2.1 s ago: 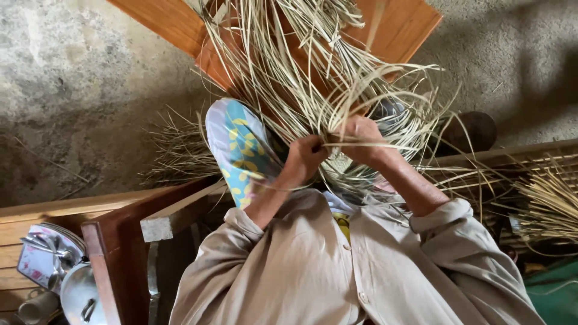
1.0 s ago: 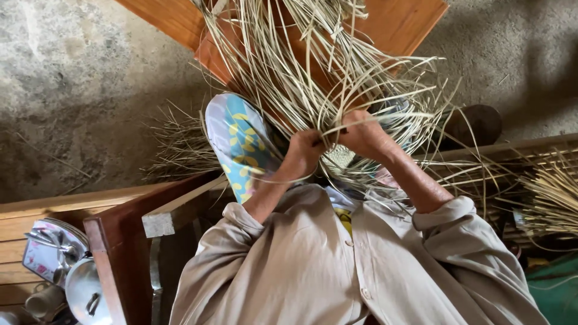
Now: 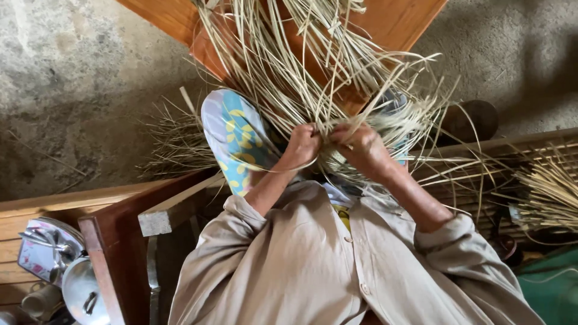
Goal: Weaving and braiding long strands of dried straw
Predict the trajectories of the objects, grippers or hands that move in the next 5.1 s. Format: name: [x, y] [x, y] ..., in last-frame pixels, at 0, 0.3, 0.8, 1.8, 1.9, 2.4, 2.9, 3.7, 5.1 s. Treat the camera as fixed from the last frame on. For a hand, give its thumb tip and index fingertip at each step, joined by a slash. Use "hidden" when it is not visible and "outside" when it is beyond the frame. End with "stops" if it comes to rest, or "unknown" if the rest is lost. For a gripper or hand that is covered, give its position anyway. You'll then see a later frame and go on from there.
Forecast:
left hand: [321, 141]/[324, 143] [334, 143]/[336, 144] [326, 142]/[326, 143] [326, 141]/[331, 140] [326, 142]/[331, 140] [332, 139]/[333, 138] [330, 142]/[332, 138] [325, 138]/[329, 142] [328, 131]/[326, 133]
right hand: [328, 146]/[326, 140] [343, 142]/[341, 140] [330, 143]/[328, 137] [327, 130]/[332, 129] [334, 129]/[336, 128] [332, 135]/[330, 131] [329, 129]/[336, 131] [329, 143]/[328, 140] [325, 152]/[329, 144]

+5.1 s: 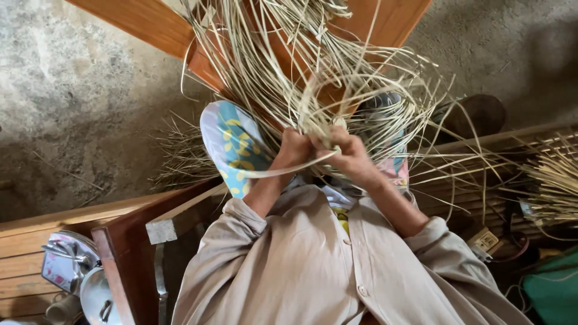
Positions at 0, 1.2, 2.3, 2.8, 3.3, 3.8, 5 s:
partly woven straw piece with long loose strands: [327, 155] [320, 150] [322, 143] [319, 147] [314, 155] stops
single straw strand: hidden hidden hidden hidden [346, 79] [349, 97] [324, 142]
left hand: [322, 135]/[321, 138] [244, 91]/[244, 92] [315, 152]/[304, 155] [314, 150]/[302, 151] [292, 139]/[289, 140] [337, 148]/[331, 138] [321, 151]/[295, 128]
right hand: [317, 156]/[321, 148] [332, 173]/[344, 175] [346, 100]/[347, 91] [341, 94]/[344, 80] [346, 95]/[348, 84] [374, 127]/[375, 125] [344, 149]/[340, 145]

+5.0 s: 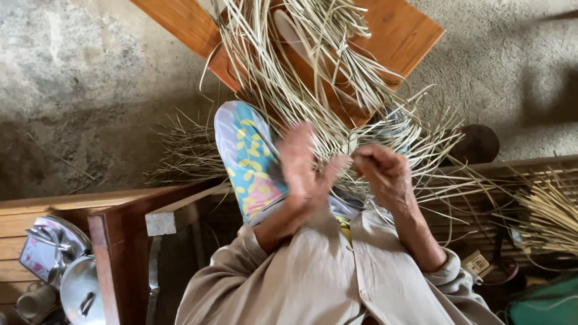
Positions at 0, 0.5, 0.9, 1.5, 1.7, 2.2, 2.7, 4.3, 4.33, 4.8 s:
single straw strand: [339, 149] [346, 148] [311, 129] [331, 87] [281, 92] [276, 102] [284, 113] [380, 134] [395, 126] [385, 127]
left hand: [338, 157]/[316, 132] [342, 143]/[337, 150] [248, 120]/[244, 126] [321, 142]/[327, 142] [348, 148]/[347, 147] [296, 107]/[293, 120] [320, 130]/[308, 141] [325, 157]/[327, 159] [335, 160]/[332, 161] [301, 143]/[296, 146]
right hand: [358, 158]/[354, 154] [351, 155]/[348, 153] [398, 150]/[396, 145] [377, 152]/[374, 152] [351, 159]/[348, 158] [367, 170]/[363, 168] [359, 172]/[356, 168] [386, 152]/[371, 148] [369, 158]/[358, 149] [385, 169]/[387, 169]

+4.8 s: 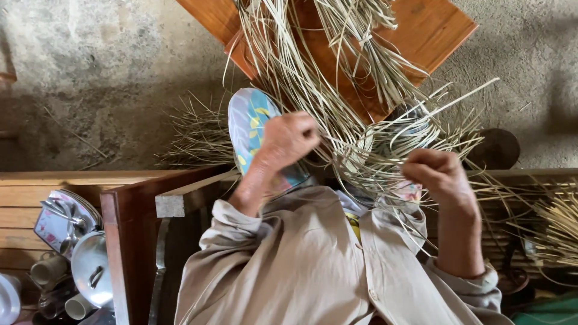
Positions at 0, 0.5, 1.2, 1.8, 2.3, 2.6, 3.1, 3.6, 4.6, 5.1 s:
partly woven straw piece with long loose strands: [357, 150] [357, 150] [357, 150] [357, 150] [357, 150] [354, 154] [357, 148] [355, 149] [346, 158] [347, 158]
single straw strand: [406, 125] [420, 136] [323, 130] [305, 67] [300, 67] [302, 68] hidden hidden hidden hidden
left hand: [316, 135]/[310, 137] [289, 112]/[284, 118] [271, 60]/[265, 61] [240, 45]/[235, 45] [352, 145]/[357, 137] [349, 148]/[345, 149] [329, 141]/[326, 148] [331, 150]/[328, 152] [328, 152]/[327, 150] [324, 154]/[325, 148]
right hand: [401, 168]/[403, 167] [425, 171]/[426, 166] [415, 194]/[407, 183] [490, 238]/[484, 244] [365, 155]/[360, 152] [361, 146]/[362, 147] [465, 121]/[468, 112] [340, 180]/[336, 167] [326, 143]/[322, 136] [332, 145]/[330, 138]

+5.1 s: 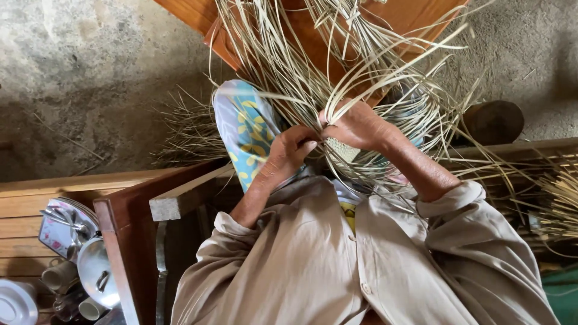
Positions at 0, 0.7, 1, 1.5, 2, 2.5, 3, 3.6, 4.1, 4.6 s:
left hand: [317, 144]/[318, 138] [303, 145]/[302, 138] [321, 149]/[318, 145] [324, 142]/[328, 141] [322, 145]/[324, 145] [325, 136]/[326, 139] [331, 136]/[335, 136] [335, 135]/[336, 136] [339, 140]/[340, 139] [340, 135]/[336, 138]
right hand: [324, 135]/[322, 128] [325, 133]/[325, 131] [321, 132]/[320, 128] [327, 140]/[326, 138] [318, 128]/[330, 129] [329, 129]/[330, 134] [333, 138]/[339, 138] [335, 134]/[346, 128] [361, 118]/[363, 127] [343, 141]/[344, 140]

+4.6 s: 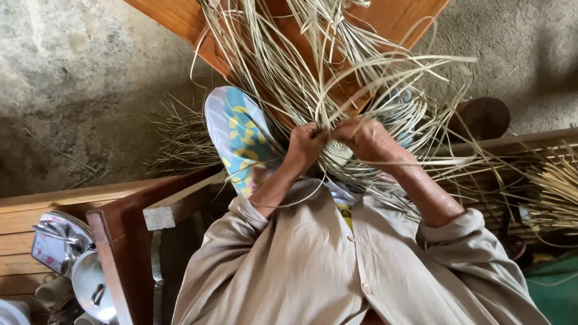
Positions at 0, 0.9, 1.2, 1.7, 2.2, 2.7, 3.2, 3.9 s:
partly woven straw piece with long loose strands: [337, 153] [340, 156] [335, 153] [339, 140] [343, 140] [335, 143] stops
left hand: [330, 138]/[327, 141] [341, 143]/[342, 140] [333, 134]/[333, 137] [329, 127]/[324, 133] [337, 129]/[330, 113] [250, 75]/[250, 81] [322, 130]/[312, 140] [324, 129]/[309, 144]
right hand: [333, 143]/[335, 142] [337, 135]/[336, 133] [328, 171]/[329, 138] [414, 150]/[406, 152] [342, 176]/[354, 151] [329, 169]/[341, 172] [326, 175]/[336, 167] [352, 115]/[349, 106]

